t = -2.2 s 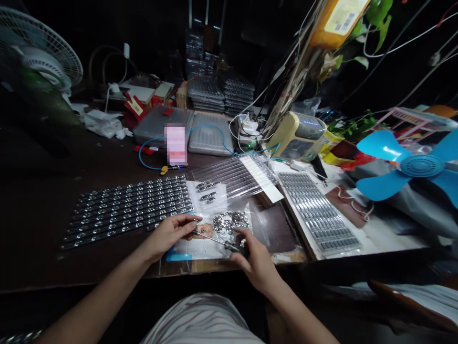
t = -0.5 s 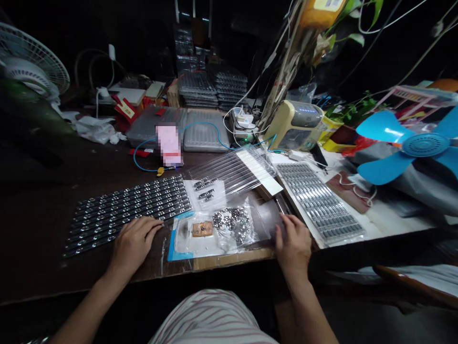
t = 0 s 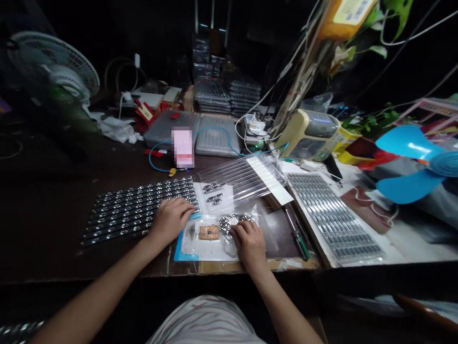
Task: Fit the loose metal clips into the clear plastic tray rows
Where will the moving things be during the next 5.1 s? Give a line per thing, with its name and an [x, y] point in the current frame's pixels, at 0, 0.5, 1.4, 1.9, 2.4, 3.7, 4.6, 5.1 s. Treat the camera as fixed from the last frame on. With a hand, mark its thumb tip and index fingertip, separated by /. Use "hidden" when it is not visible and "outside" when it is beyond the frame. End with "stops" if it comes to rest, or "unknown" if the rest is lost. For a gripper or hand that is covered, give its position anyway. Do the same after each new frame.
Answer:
small black oblong piece: hidden hidden [199, 234] [201, 231] [206, 233] [196, 225] [183, 224] [176, 223]
left hand: [194, 210]/[194, 211] [199, 219]/[197, 222] [202, 237]/[203, 231] [202, 232]/[203, 229] [208, 233]/[208, 231] [204, 223]/[207, 221] [219, 233]/[221, 232] [188, 218]/[189, 217]
right hand: [233, 229]/[232, 228] [236, 229]/[232, 228] [209, 232]/[207, 230] [232, 231]/[232, 231] [236, 225]/[232, 223] [225, 228]/[224, 219] [231, 226]/[228, 225] [226, 230]/[222, 228]

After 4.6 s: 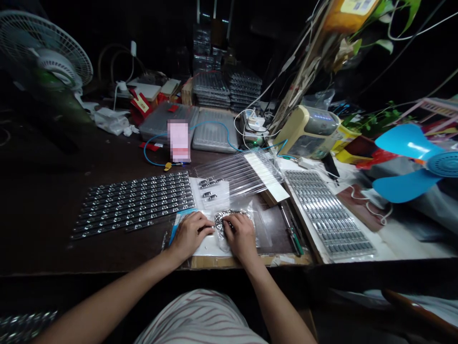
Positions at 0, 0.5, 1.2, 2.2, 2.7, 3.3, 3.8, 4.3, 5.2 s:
small black oblong piece: [206, 194] [206, 194] [205, 194] [183, 226] [183, 228] [160, 230] [183, 229] stops
left hand: [213, 227]/[215, 226] [182, 212]/[183, 211] [206, 192]/[205, 193] [189, 227]/[192, 223] [189, 227]/[192, 224] [166, 229]/[169, 225] [188, 228]/[192, 226] stops
right hand: [225, 221]/[222, 220] [220, 225]/[216, 223] [202, 227]/[201, 225] [210, 216]/[209, 216] [213, 220]/[210, 217] [182, 223]/[182, 222] [203, 228]/[204, 227] [217, 233]/[218, 217] [232, 229]/[237, 212]

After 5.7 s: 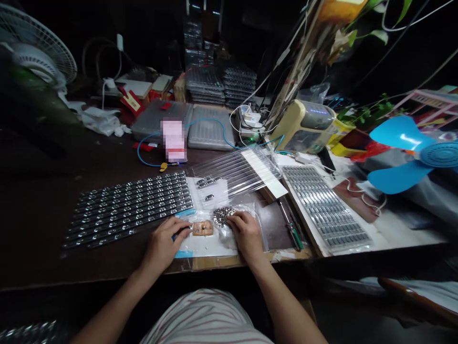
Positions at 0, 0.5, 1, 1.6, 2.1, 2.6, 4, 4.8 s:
small black oblong piece: [182, 229] [185, 222] [198, 228] [193, 222] [187, 221] hidden [168, 221] hidden
left hand: [189, 227]/[192, 225] [194, 222]/[196, 221] [203, 227]/[207, 225] [196, 219]/[200, 218] [195, 218]/[198, 217] [213, 227]/[216, 224] [180, 215]/[181, 214] [210, 195]/[208, 197]
right hand: [230, 219]/[228, 218] [230, 223]/[227, 216] [238, 219]/[233, 217] [208, 227]/[209, 227] [220, 220]/[218, 213] [232, 219]/[229, 219] [232, 219]/[224, 215] [218, 222]/[216, 212]

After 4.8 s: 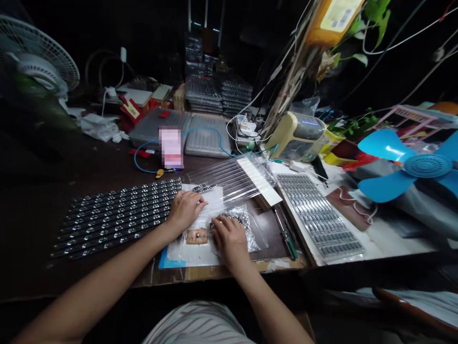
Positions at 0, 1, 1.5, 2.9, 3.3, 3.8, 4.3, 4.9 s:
small black oblong piece: [203, 203] [192, 235] [191, 232] hidden [185, 223] [157, 223] hidden hidden
small black oblong piece: hidden hidden hidden hidden hidden hidden [192, 193] [187, 236]
left hand: [204, 202]/[203, 204] [195, 235]/[200, 232] [193, 231]/[198, 230] [205, 235]/[209, 233] [190, 223]/[194, 218] [166, 218]/[168, 215] [194, 197]/[194, 198] [189, 234]/[193, 232]
right hand: [212, 229]/[211, 220] [222, 225]/[217, 224] [210, 230]/[210, 230] [223, 226]/[219, 226] [211, 229]/[210, 229] [194, 235]/[193, 234] [221, 232]/[220, 226] [223, 227]/[218, 223]

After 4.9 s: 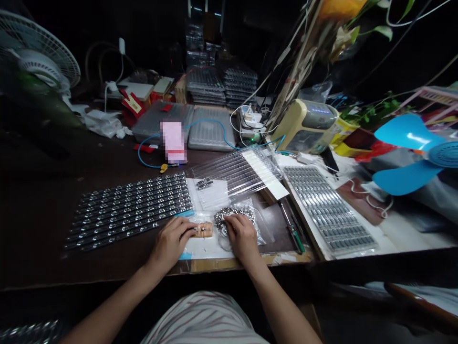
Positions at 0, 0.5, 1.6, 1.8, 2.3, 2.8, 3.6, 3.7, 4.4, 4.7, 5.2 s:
small black oblong piece: [192, 230] [199, 229] [190, 222] [200, 229] [196, 226] [192, 222] [187, 218] [187, 218] hidden hidden hidden
small black oblong piece: hidden hidden hidden hidden hidden hidden hidden hidden [194, 188] [194, 188] [191, 229]
left hand: [194, 228]/[197, 227] [201, 229]/[205, 226] [199, 220]/[202, 219] [209, 225]/[213, 223] [210, 228]/[214, 228] [201, 218]/[205, 218] [205, 224]/[210, 223] [193, 217]/[197, 214] [196, 189]/[197, 189] [198, 192]/[196, 194] [191, 230]/[196, 226]
right hand: [228, 221]/[223, 217] [226, 221]/[221, 217] [222, 224]/[221, 218] [226, 221]/[224, 221] [230, 222]/[225, 221] [230, 220]/[224, 217] [232, 219]/[224, 216] [231, 219]/[225, 218] [199, 230]/[198, 227] [228, 228]/[228, 215] [227, 219]/[223, 217]

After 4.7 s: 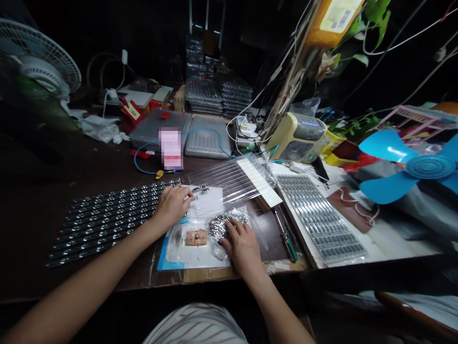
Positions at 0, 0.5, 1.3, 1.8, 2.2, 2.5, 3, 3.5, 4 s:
small black oblong piece: [189, 195] [185, 237] [192, 236] [183, 230] [184, 230] [186, 229] [172, 231] [158, 233] [144, 235]
left hand: [193, 199]/[191, 200] [185, 237]/[190, 233] [195, 236]/[198, 235] [188, 229]/[191, 227] [189, 229]/[192, 227] [193, 225]/[196, 225] [204, 236]/[208, 234] [204, 235]/[208, 235] [153, 229]/[155, 226]
right hand: [222, 235]/[222, 222] [221, 227]/[217, 225] [222, 227]/[218, 226] [195, 236]/[198, 236] [197, 235]/[195, 231] [217, 228]/[215, 226] [221, 227]/[219, 229] [223, 226]/[217, 221] [197, 235]/[197, 237]

